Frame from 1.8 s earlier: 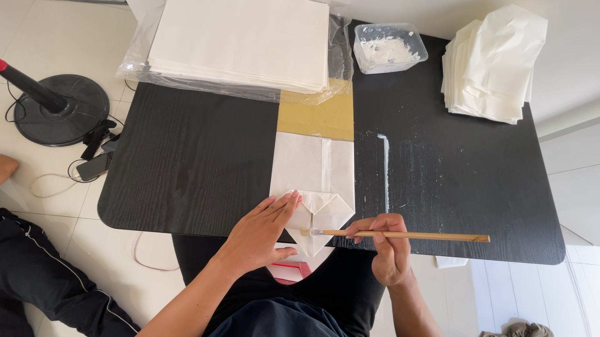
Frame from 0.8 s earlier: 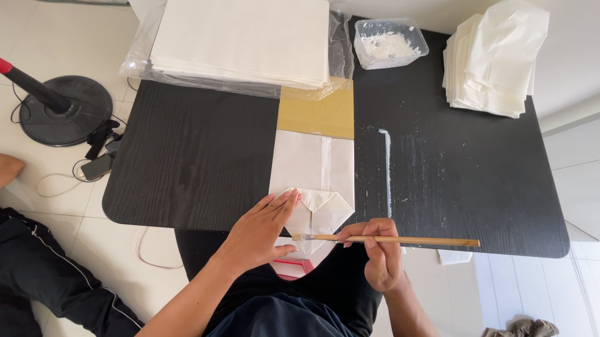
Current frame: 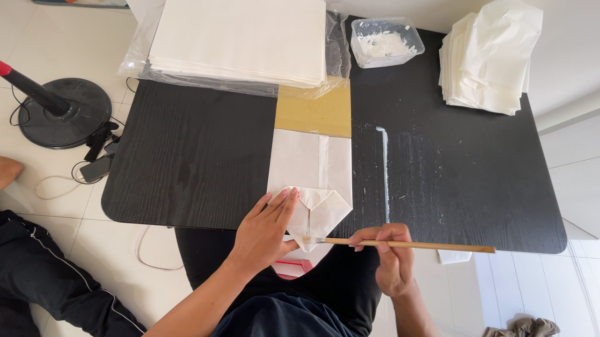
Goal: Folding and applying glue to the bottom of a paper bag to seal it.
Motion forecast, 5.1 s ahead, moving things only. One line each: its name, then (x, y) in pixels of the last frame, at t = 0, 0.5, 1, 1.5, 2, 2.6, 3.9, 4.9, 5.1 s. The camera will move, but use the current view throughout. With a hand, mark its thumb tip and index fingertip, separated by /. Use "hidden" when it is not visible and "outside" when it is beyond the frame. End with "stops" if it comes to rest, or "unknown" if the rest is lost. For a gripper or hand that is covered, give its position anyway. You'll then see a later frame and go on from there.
wooden glue brush: (400, 244) (396, 247) (406, 250) (416, 256) (385, 224) (430, 245) (433, 246) (419, 241) (381, 234)
right hand: (384, 241)/(380, 243) (384, 244)/(379, 245) (393, 248)/(389, 249) (400, 252)/(397, 254) (372, 221)/(368, 224) (412, 240)/(408, 241) (416, 242)/(414, 245) (401, 238)/(399, 240) (368, 230)/(364, 233)

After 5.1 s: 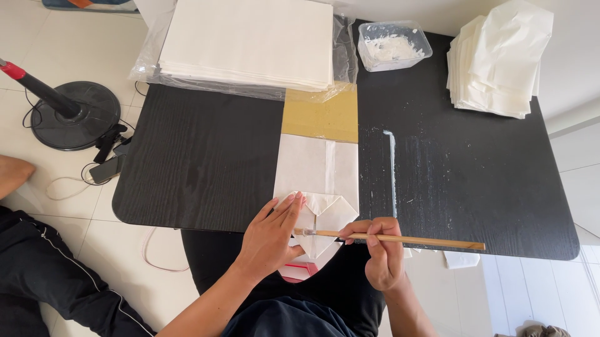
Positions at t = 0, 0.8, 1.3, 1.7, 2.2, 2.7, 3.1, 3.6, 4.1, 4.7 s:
wooden glue brush: (389, 239) (388, 235) (437, 248) (407, 244) (387, 241) (429, 255) (417, 253) (408, 254) (414, 261) (436, 269)
left hand: (305, 241)/(303, 199) (306, 244)/(304, 199) (307, 242)/(302, 199) (310, 243)/(302, 199) (310, 241)/(303, 199) (308, 242)/(303, 199) (308, 244)/(303, 199) (311, 245)/(302, 200) (313, 243)/(300, 199) (317, 241)/(298, 196)
right hand: (376, 235)/(373, 238) (372, 232)/(368, 234) (414, 244)/(409, 245) (391, 240)/(390, 242) (373, 237)/(370, 239) (411, 250)/(410, 253) (400, 248)/(398, 252) (392, 248)/(390, 252) (399, 255)/(398, 256) (416, 261)/(413, 260)

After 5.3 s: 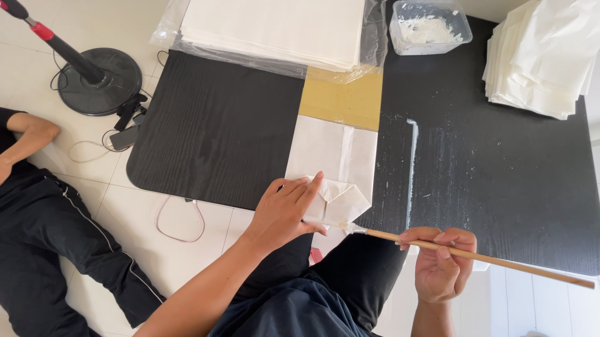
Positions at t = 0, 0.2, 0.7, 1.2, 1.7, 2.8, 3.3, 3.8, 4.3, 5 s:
wooden glue brush: (464, 254) (489, 236) (470, 53) (436, 49) (430, 52) stops
white paper bag: (332, 173) (332, 176) (336, 167) (336, 169) (332, 178) (320, 205) (310, 244) (316, 242) (290, 240) (291, 229)
yellow cardboard template: (341, 97) (341, 97) (341, 97) (341, 97) (341, 97) (339, 128) (320, 181) (321, 178) (315, 185) (354, 209)
left hand: (326, 235)/(321, 176) (315, 222)/(323, 180) (335, 219)/(323, 170) (331, 203)/(327, 166) (321, 219)/(326, 217) (317, 262)/(329, 232) (275, 217)/(265, 222) (308, 259)/(311, 263) (280, 231)/(280, 240) (292, 234)/(278, 253)
right hand: (441, 248)/(439, 241) (464, 222)/(460, 214) (458, 49)/(455, 40) (426, 55)/(447, 38) (398, 111)/(415, 92) (377, 127)/(386, 109) (342, 244)/(342, 224) (325, 164)/(345, 126) (340, 131)/(367, 142) (419, 174)/(427, 203)

